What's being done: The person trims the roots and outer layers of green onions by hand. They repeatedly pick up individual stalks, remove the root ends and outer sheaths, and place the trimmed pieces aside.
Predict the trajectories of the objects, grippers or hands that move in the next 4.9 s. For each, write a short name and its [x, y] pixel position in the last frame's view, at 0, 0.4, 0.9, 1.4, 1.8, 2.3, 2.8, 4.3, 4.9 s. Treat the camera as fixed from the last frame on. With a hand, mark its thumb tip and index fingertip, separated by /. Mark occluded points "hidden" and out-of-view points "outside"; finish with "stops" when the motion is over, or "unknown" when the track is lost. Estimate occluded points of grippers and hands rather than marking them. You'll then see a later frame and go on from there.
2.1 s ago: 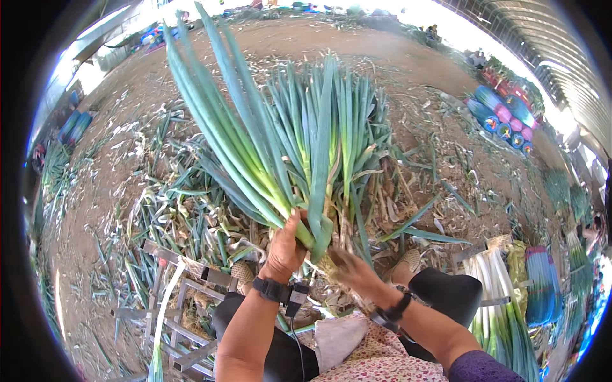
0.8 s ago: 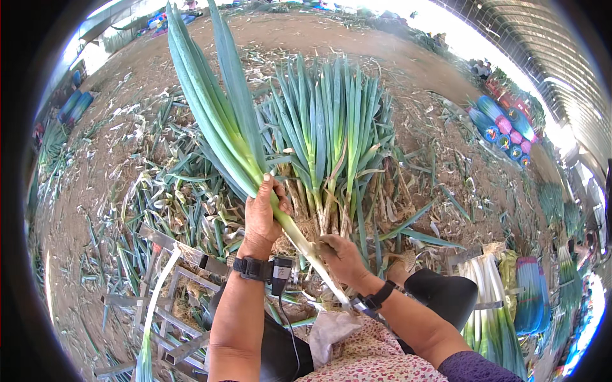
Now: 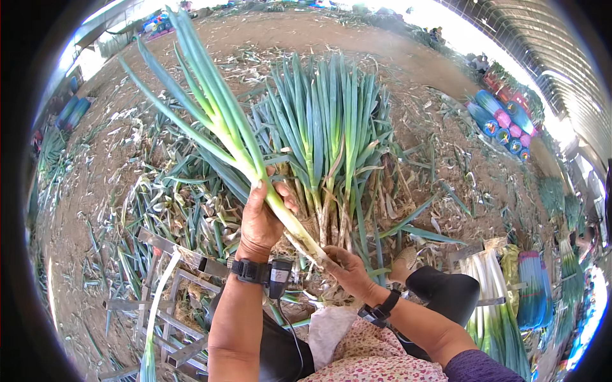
green onion with long white stalk: [256, 174] [263, 175] [272, 178] [273, 174] [236, 172] [196, 181] [226, 179] [220, 180] [228, 160]
left hand: [258, 180]/[273, 169] [278, 185]/[279, 170] [287, 186]/[285, 169] [287, 185]/[278, 164] [251, 176]/[226, 160] [205, 177]/[188, 172] [232, 178]/[240, 172] [242, 192]/[247, 192] [249, 182]/[253, 167]
right hand: [321, 266]/[320, 250] [312, 253]/[319, 243] [306, 239]/[312, 232] [312, 237]/[311, 229] [326, 269]/[326, 260] [355, 278]/[357, 258] [337, 262]/[310, 267] [369, 273]/[377, 246] [316, 252]/[321, 241]

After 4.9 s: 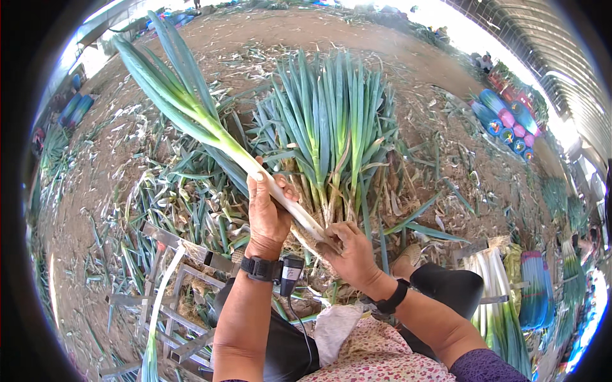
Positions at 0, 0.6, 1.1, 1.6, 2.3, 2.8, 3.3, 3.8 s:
green onion with long white stalk: [237, 153] [234, 156] [221, 155] [209, 169] [108, 344] [181, 350] [202, 348] hidden
left hand: [259, 174]/[262, 160] [261, 175]/[258, 162] [247, 170]/[243, 163] [230, 178]/[230, 171] [112, 322]/[112, 318] [171, 354]/[177, 351] [202, 343]/[207, 347] [178, 224]/[182, 234]
right hand: [323, 245]/[329, 234] [317, 240]/[325, 236] [313, 267]/[316, 260] [352, 267]/[355, 242] [343, 249]/[341, 242] [366, 279]/[364, 272] [368, 282]/[368, 276] [349, 270]/[350, 266]

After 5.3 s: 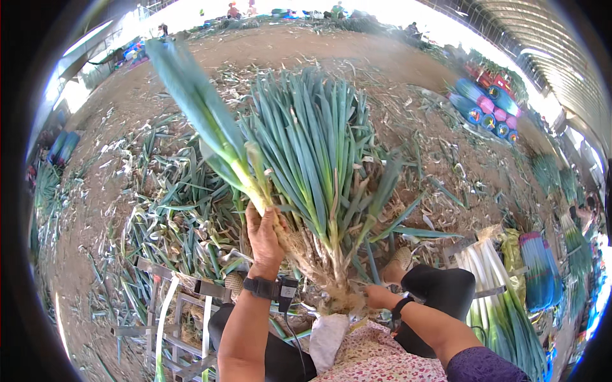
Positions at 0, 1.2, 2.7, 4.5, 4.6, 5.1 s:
green onion with curved stalk: [253, 191] [298, 202] [279, 210] [276, 217] [272, 215] [214, 209]
left hand: [268, 207]/[265, 201] [281, 219]/[269, 196] [273, 212]/[273, 203] [279, 218]/[264, 197] [277, 218]/[259, 195] [225, 207]/[197, 196]
right hand: [359, 297]/[355, 287] [301, 244]/[302, 231] [285, 248]/[291, 232] [307, 255]/[303, 254] [307, 259]/[302, 259] [365, 327]/[368, 327]

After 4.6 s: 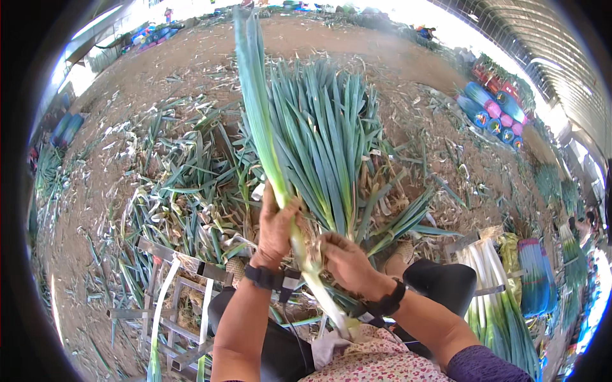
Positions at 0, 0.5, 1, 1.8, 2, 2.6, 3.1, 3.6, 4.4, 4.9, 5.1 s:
green onion with curved stalk: [284, 199] [226, 190] [217, 184] [260, 187] [231, 190] [135, 235] [117, 299] hidden hidden hidden hidden
left hand: [294, 200]/[275, 176] [240, 186]/[210, 173] [227, 181]/[201, 173] [275, 182]/[263, 176] [245, 184]/[220, 170] [142, 218]/[126, 216] [120, 275]/[115, 276] unknown
right hand: [322, 243]/[317, 242] [367, 319]/[370, 319] [354, 281]/[356, 272] [312, 282]/[316, 279] [335, 306]/[342, 302] [316, 320]/[301, 300] [347, 368]/[346, 359] [358, 302]/[356, 300] [349, 294]/[342, 282] [358, 260]/[360, 259] [347, 253]/[347, 250]

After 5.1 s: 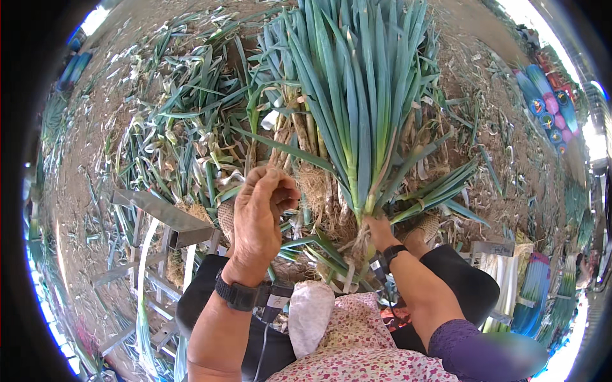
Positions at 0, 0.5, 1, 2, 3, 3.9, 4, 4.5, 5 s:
thick green onion: [366, 196] [334, 176] [266, 167] [303, 169] [310, 169] [297, 172] [297, 166] [239, 161] [172, 153]
left hand: [270, 171]/[278, 175] [325, 164]/[343, 157] [279, 160]/[287, 153] [303, 170]/[313, 165] [315, 187]/[313, 137] [248, 153]/[307, 141] [260, 150]/[312, 147] [257, 150]/[242, 121] [162, 129]/[172, 121]
right hand: [365, 217]/[366, 212] [336, 260]/[336, 236] [344, 247]/[339, 238] [358, 216]/[355, 211] [323, 213]/[328, 205] [326, 233]/[334, 226] [324, 239]/[328, 233] [334, 290]/[338, 289] [388, 304]/[392, 299]

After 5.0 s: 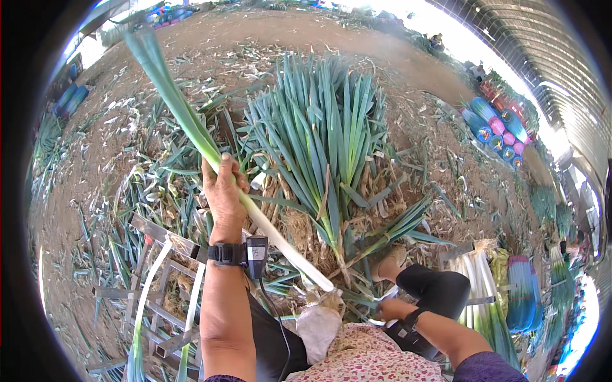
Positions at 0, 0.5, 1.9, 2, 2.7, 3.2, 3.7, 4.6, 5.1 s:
thick green onion: [225, 172] [247, 176] [356, 168] [426, 164] hidden hidden hidden hidden hidden
green onion with broad leaves: [330, 224] [330, 224] [330, 224] [330, 224] [330, 224] [330, 224] [330, 224] [316, 194] [288, 184]
left hand: [225, 154]/[227, 153] [245, 164]/[262, 158] [364, 246]/[366, 224] [380, 287]/[382, 278] [343, 304]/[338, 300] [310, 208]/[312, 205] [273, 184]/[279, 188] [320, 196]/[321, 191] [296, 184]/[288, 176]
right hand: [376, 317]/[378, 313] [325, 247]/[312, 253] [355, 223]/[349, 220] [413, 203]/[405, 199] outside [512, 365]/[515, 361] [346, 248]/[348, 244] [325, 228]/[323, 217] [350, 306]/[350, 296]

